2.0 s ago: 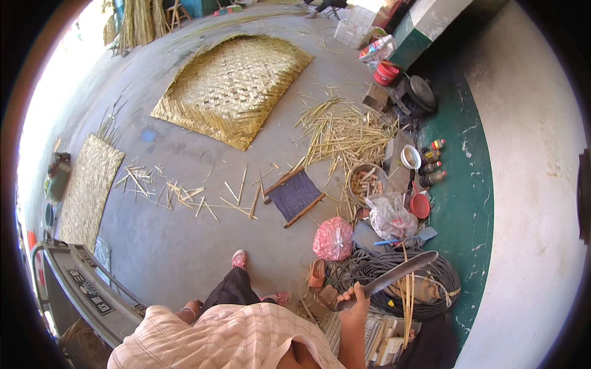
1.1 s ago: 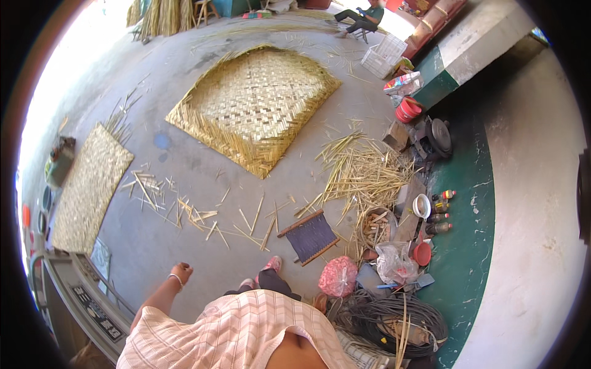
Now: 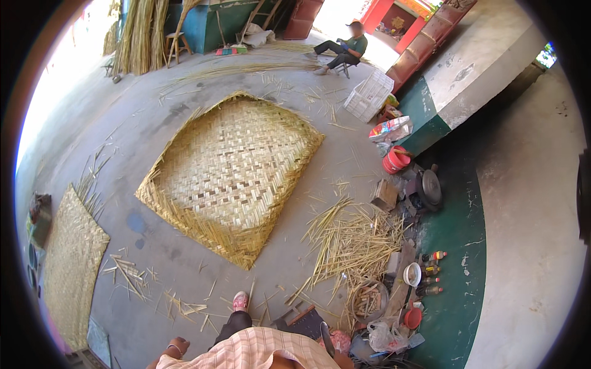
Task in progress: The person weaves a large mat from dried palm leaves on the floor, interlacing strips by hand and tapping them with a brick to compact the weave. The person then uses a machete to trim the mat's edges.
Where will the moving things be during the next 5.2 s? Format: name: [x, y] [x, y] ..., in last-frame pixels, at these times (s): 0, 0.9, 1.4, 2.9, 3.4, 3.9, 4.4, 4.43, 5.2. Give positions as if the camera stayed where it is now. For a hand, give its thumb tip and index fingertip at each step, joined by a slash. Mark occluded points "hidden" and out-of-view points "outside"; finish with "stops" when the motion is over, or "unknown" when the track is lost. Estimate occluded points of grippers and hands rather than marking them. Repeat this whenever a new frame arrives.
machete with curved steel blade: [327, 339] [340, 304] [374, 270] [346, 140] [336, 126] [315, 145] [303, 189] [301, 191] [267, 221]
left hand: [189, 341]/[186, 342] [205, 310]/[202, 308] [261, 270]/[254, 273] [302, 190]/[299, 198] [339, 167]/[332, 176] [340, 181]/[333, 194] [334, 189]/[328, 199] [333, 189]/[327, 198] [326, 201]/[326, 204]
right hand: [324, 334]/[328, 336] [334, 323]/[336, 326] [371, 281]/[370, 285] [357, 144]/[358, 147] [349, 126]/[342, 128] [330, 141]/[322, 143] [314, 177]/[308, 182] [312, 179]/[306, 185] [276, 210]/[270, 216]

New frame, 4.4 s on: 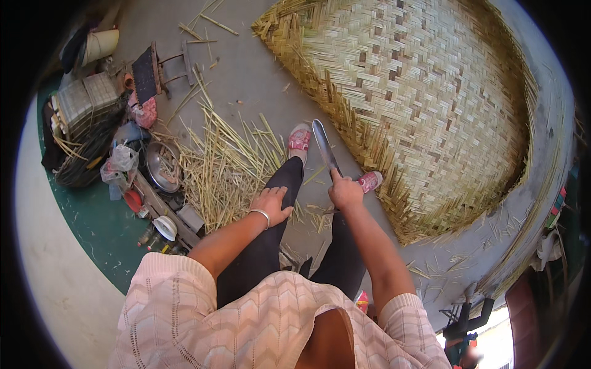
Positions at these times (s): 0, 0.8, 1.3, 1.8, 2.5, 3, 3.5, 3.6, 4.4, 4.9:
machete with curved steel blade: [327, 155] [319, 81] [315, 81] [314, 83] [320, 82] [320, 81] [320, 84] [327, 81] stops
left hand: [289, 210]/[283, 190] [276, 185]/[274, 182] [297, 61]/[296, 58] [297, 30]/[297, 27] [318, 38]/[323, 25] [285, 9]/[285, 8] [255, 41]/[255, 41] [294, 32]/[296, 29] [312, 29]/[309, 29] [308, 29]/[303, 27]
right hand: [336, 185]/[335, 171] [329, 103]/[326, 91] [319, 105]/[320, 92] [321, 110]/[322, 93] [331, 110]/[329, 94] [331, 111]/[328, 94] [333, 113]/[331, 97] stops

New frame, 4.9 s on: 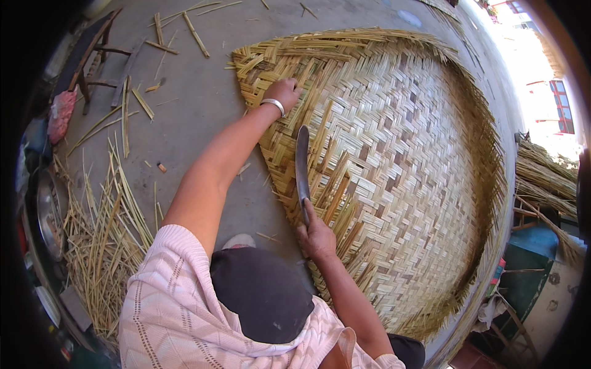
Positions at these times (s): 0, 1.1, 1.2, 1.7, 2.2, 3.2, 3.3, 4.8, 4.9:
machete with curved steel blade: [302, 175] [301, 114] [299, 114] [298, 115] [302, 114] [306, 168] [311, 171] [303, 127] [304, 127]
left hand: [301, 90]/[293, 87] [306, 79]/[296, 87] [306, 78]/[298, 85] [304, 85]/[296, 87] [299, 87]/[295, 90] [302, 93]/[289, 89] [302, 89]/[291, 88] [303, 103]/[298, 104] [303, 102]/[298, 103]
right hand: [301, 227]/[309, 199] [296, 138]/[302, 136] [291, 139]/[299, 135] [285, 140]/[296, 134] [292, 139]/[300, 133] [308, 215]/[313, 192] [310, 222]/[313, 199] [306, 154]/[310, 146] [305, 154]/[309, 146]

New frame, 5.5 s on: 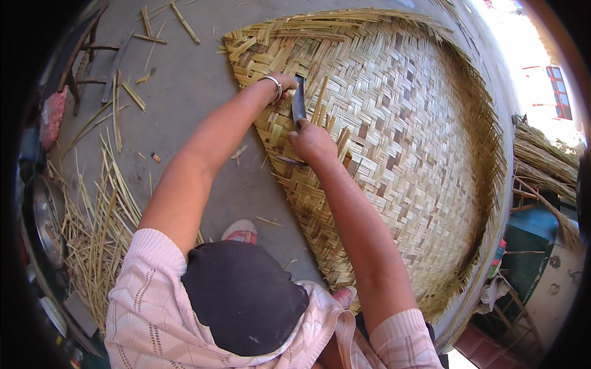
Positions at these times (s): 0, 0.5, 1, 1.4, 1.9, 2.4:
machete with curved steel blade: [298, 106] [299, 112] [311, 146] [312, 121] [318, 111] [320, 110]
left hand: [297, 84]/[291, 87] [300, 90]/[285, 82] [299, 81]/[285, 80] [325, 60]/[318, 67] [317, 65]/[313, 69] [287, 146]/[287, 144]
right hand: [292, 137]/[301, 129] [292, 137]/[300, 129] [327, 199]/[328, 176] [330, 159]/[332, 142] [330, 140]/[332, 129] [332, 140]/[336, 129]

